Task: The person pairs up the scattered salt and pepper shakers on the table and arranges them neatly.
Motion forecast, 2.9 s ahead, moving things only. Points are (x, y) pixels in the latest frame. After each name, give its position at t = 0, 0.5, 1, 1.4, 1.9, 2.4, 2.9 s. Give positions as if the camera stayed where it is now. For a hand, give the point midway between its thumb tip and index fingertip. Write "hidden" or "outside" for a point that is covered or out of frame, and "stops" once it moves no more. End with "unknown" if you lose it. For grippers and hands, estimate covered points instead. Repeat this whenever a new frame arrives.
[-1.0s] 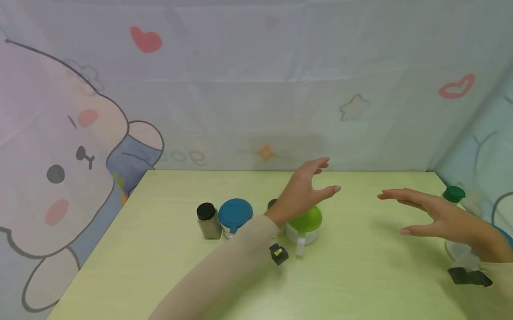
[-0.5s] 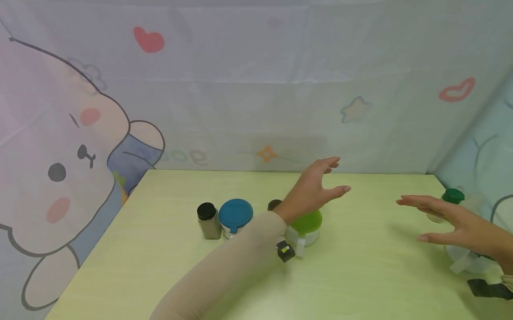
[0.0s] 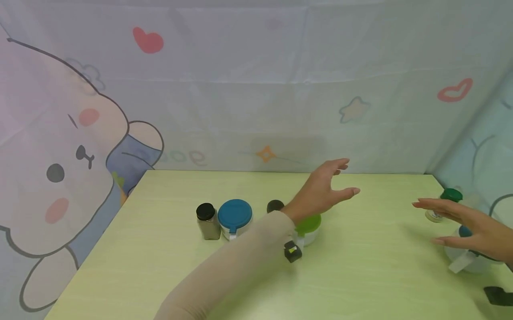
left hand: (347, 174) (355, 175) (366, 178) (372, 181) (380, 183) (389, 184) (397, 185)
right hand: (413, 214) (429, 219) (439, 222) (448, 224) (453, 228) (459, 232) (460, 232)

